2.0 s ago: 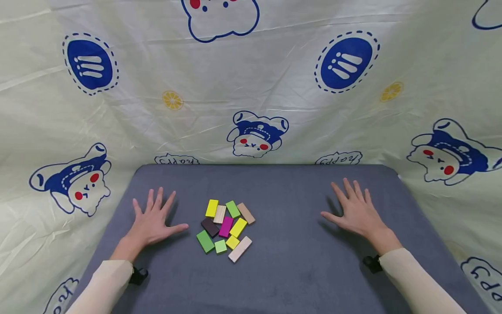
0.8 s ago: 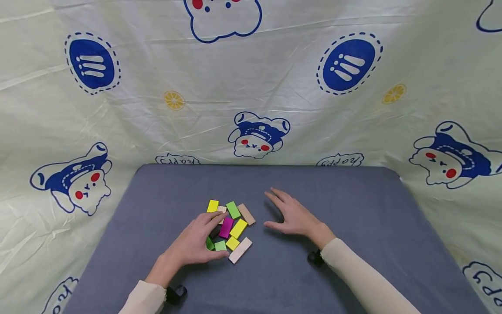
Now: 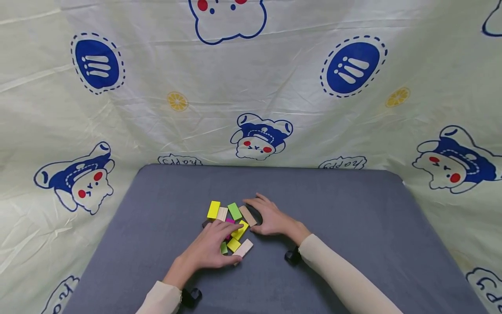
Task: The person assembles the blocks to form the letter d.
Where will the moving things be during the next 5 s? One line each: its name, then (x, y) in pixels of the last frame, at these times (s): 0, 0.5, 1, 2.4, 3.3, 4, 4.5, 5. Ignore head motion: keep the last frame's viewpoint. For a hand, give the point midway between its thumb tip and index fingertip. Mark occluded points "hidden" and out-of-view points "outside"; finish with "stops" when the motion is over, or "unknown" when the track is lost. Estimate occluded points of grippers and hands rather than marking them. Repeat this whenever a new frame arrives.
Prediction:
long pale wooden block: (244, 249) (243, 250) (244, 250) (256, 243) (281, 252) (286, 246) stops
long tan wooden block: (248, 215) (248, 216) (261, 217) (285, 208) (302, 209) (300, 212) (287, 218) (284, 219)
left hand: (252, 240) (252, 243) (257, 247) (266, 241) (290, 251) (294, 242) stops
right hand: (255, 213) (254, 214) (267, 214) (293, 206) (310, 208) (309, 210) (296, 215) (293, 217)

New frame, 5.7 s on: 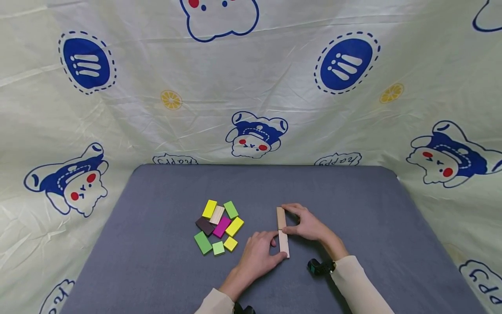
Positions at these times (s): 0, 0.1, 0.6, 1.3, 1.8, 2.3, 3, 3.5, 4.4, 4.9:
green rectangular block: (231, 209) (231, 209) (231, 209) (231, 209) (231, 209) (231, 209) (231, 209) (231, 209) (242, 203) (255, 205)
left hand: (291, 242) (291, 242) (291, 242) (285, 236) (266, 221) (246, 206) (241, 208) (240, 209) (251, 203) (264, 205)
right hand: (290, 215) (290, 215) (291, 214) (290, 224) (290, 230) stops

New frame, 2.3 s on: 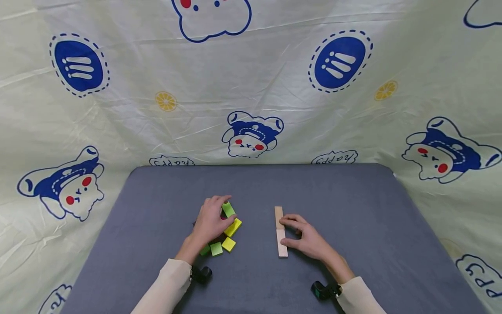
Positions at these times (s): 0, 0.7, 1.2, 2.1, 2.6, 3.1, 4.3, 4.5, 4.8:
green rectangular block: (228, 209) (229, 209) (229, 209) (239, 203) (253, 205) (262, 205) (277, 197) stops
left hand: (243, 206) (238, 208) (237, 209) (248, 203) (262, 205) (270, 204) (283, 195) stops

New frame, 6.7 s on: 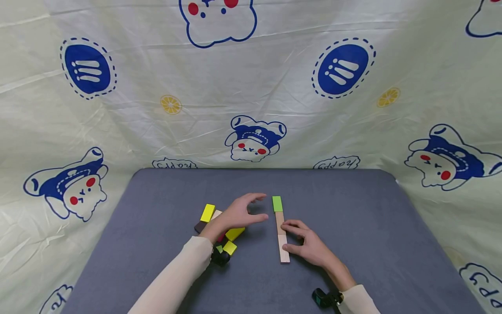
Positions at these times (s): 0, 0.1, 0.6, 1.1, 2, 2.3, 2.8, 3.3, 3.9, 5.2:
yellow rectangular block: (235, 233) (235, 233) (235, 233) (235, 233) (235, 231) (238, 230) (239, 225) (250, 210) (262, 196) (270, 191)
left hand: (275, 205) (271, 207) (255, 218) (248, 224) (243, 228) (246, 227) (247, 223) (258, 209) (269, 196) (277, 190)

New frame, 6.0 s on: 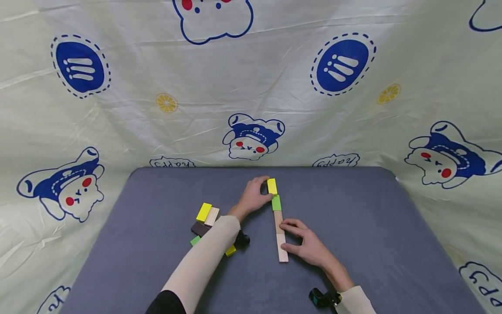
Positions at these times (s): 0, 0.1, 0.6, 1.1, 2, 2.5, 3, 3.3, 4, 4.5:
left hand: (280, 185) (279, 185) (280, 184) (281, 186) (279, 197) (260, 204) (244, 217) (234, 224) (235, 229) (234, 224)

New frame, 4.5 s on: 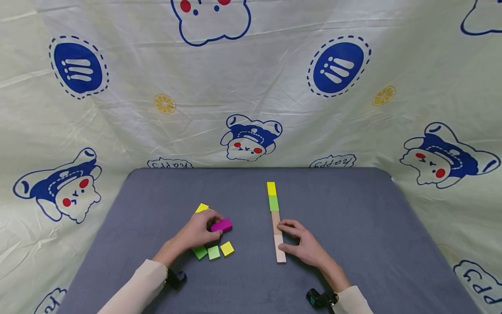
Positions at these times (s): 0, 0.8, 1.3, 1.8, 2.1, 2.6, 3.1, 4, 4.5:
magenta block: (221, 226) (232, 213) (247, 210) (258, 211) (261, 210) stops
left hand: (232, 225) (243, 212) (257, 209) (267, 210) (270, 209) (271, 209) (272, 209) (273, 209) (266, 206)

